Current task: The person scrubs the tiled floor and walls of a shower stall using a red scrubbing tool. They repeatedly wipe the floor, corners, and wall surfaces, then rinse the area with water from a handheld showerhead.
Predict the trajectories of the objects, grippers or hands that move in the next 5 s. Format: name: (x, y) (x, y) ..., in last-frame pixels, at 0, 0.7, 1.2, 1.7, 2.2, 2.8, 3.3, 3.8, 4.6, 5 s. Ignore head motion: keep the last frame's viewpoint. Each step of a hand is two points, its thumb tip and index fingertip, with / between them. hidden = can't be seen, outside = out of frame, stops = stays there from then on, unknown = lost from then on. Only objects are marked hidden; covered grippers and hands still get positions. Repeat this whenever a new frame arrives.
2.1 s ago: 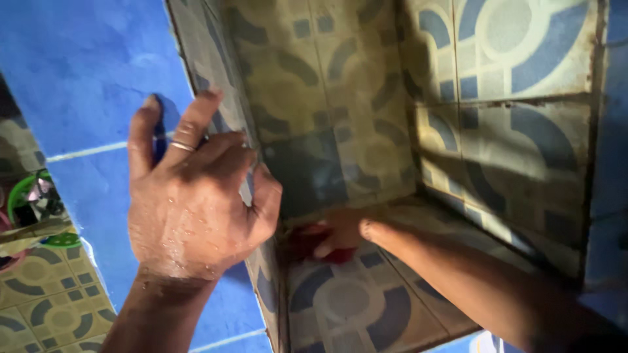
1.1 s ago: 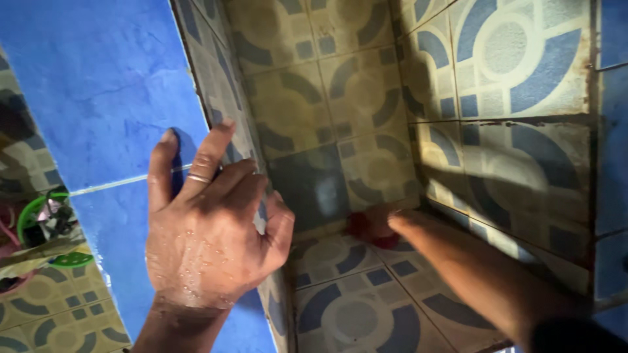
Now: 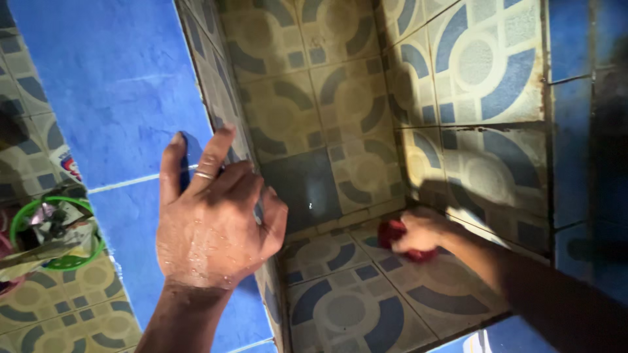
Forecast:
red scrub brush: (405, 239) (413, 253) (483, 248) (528, 229) (489, 249) (469, 249) (395, 292) (391, 280) (381, 345) (361, 315)
left hand: (267, 188)/(254, 191) (261, 187)/(244, 192) (262, 169)/(247, 181) (256, 162)/(239, 157) (244, 172)/(238, 167) (255, 167)/(243, 168) (239, 176)/(232, 177) (236, 179)/(233, 176) (297, 162)/(280, 168) (324, 181)/(303, 180)
right hand: (380, 265)/(371, 246) (394, 268)/(398, 237) (444, 268)/(451, 256) (478, 237)/(468, 215) (463, 264)/(462, 233) (447, 263)/(443, 241) (398, 318)/(403, 292) (397, 298)/(416, 278) (373, 306)/(384, 302) (356, 305)/(358, 278)

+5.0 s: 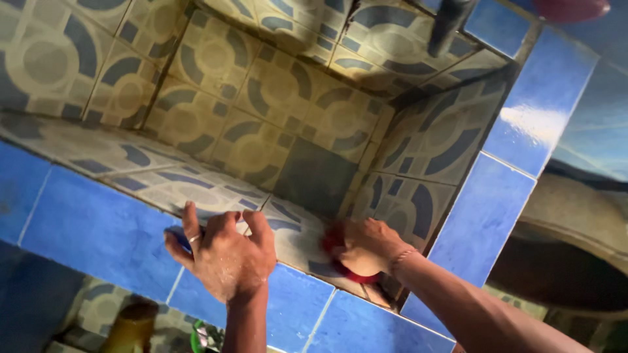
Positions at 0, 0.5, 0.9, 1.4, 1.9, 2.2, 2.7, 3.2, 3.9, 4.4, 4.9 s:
red scrub brush: (347, 253) (339, 239) (317, 237) (295, 216) (287, 199) (218, 192) (172, 170) (105, 147) (109, 130) (77, 118) (87, 121)
left hand: (243, 212)/(241, 219) (248, 211)/(243, 217) (248, 210)/(226, 198) (236, 207)/(186, 193) (220, 203)/(165, 210) (225, 198)/(167, 201) (217, 189)/(165, 189) (161, 185)/(130, 177) outside outside outside
right hand: (336, 250)/(333, 239) (315, 237)/(313, 223) (308, 241)/(305, 209) (286, 223)/(279, 189) (272, 205)/(263, 172) (233, 205)/(220, 169) (184, 187)/(177, 145) (118, 158)/(118, 120) (93, 129)/(95, 106) (57, 122)/(66, 95) (70, 130)/(88, 111)

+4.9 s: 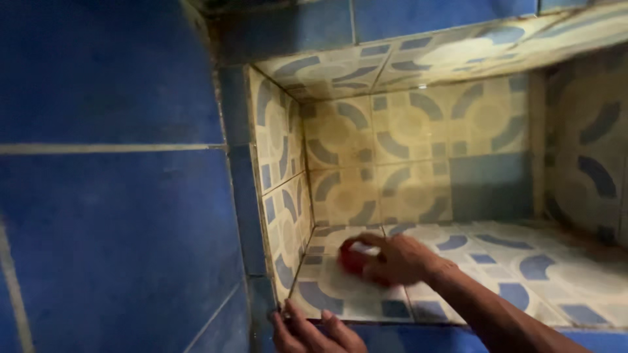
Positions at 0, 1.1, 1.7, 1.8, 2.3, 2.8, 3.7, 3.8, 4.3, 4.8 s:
red scrub brush: (365, 261) (276, 164) (298, 189) (289, 164) (285, 148) (287, 147) (296, 135) (294, 133) (286, 141) (290, 159)
left hand: (325, 313)/(292, 307) (249, 119)/(222, 77) (254, 125)/(216, 70) (254, 125)/(215, 75) (254, 124)/(215, 74) (255, 124)/(209, 74) (252, 121)/(207, 71) (250, 127)/(206, 76) (256, 118)/(212, 68) (255, 124)/(213, 70)
right hand: (367, 277)/(351, 250) (281, 173)/(295, 153) (286, 177)/(310, 163) (284, 165)/(306, 149) (282, 160)/(304, 148) (287, 153)/(310, 144) (295, 141)/(314, 131) (287, 141)/(305, 129) (286, 136)/(306, 125) (289, 154)/(312, 147)

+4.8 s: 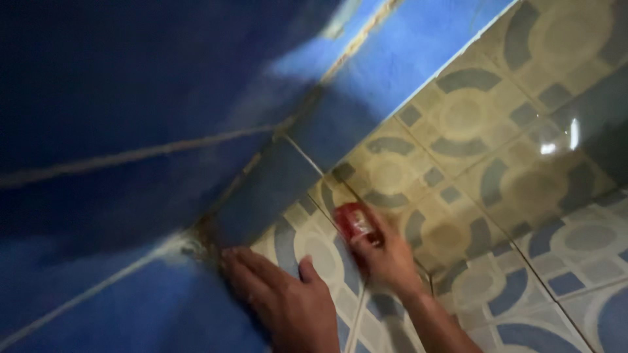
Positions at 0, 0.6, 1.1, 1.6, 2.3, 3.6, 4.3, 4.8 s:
red scrub brush: (358, 233) (383, 231) (375, 217) (379, 235) (339, 226) (372, 218) (349, 198) (339, 191)
right hand: (354, 232)/(371, 202) (369, 221)/(387, 201) (366, 217)/(380, 194) (367, 236)/(386, 213) (346, 238)/(362, 206) (355, 229)/(364, 224) (345, 200)/(360, 187) (332, 193)/(347, 184)

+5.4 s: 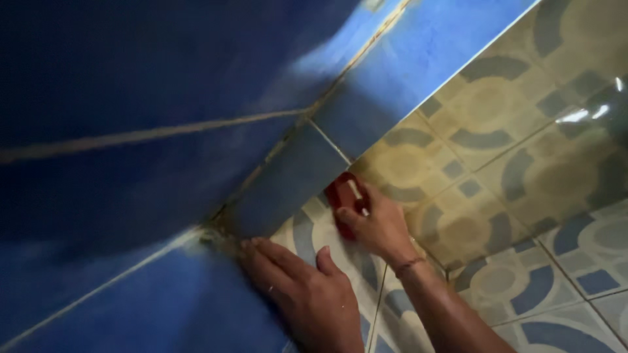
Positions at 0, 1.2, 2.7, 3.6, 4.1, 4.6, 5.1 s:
red scrub brush: (347, 204) (356, 214) (398, 225) (412, 243) (409, 232) (413, 239) (413, 249)
right hand: (344, 200)/(359, 170) (360, 222)/(372, 191) (388, 223)/(401, 205) (399, 239)/(409, 219) (398, 232)/(410, 219) (399, 236)/(410, 230) (391, 241)/(410, 228)

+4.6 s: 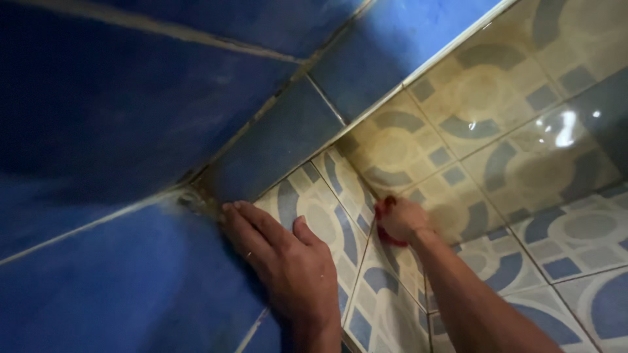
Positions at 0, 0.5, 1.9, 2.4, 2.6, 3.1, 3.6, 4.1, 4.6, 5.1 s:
red scrub brush: (391, 221) (390, 231) (394, 243) (379, 235) (332, 223) (404, 244) (411, 259) (398, 238) (403, 241) (408, 253)
right hand: (378, 217)/(388, 212) (370, 222)/(389, 210) (377, 236)/(397, 217) (369, 236)/(389, 212) (336, 245)/(353, 200) (393, 236)/(412, 219) (394, 245)/(404, 241) (386, 231)/(403, 232) (389, 236)/(403, 232) (394, 243)/(411, 231)

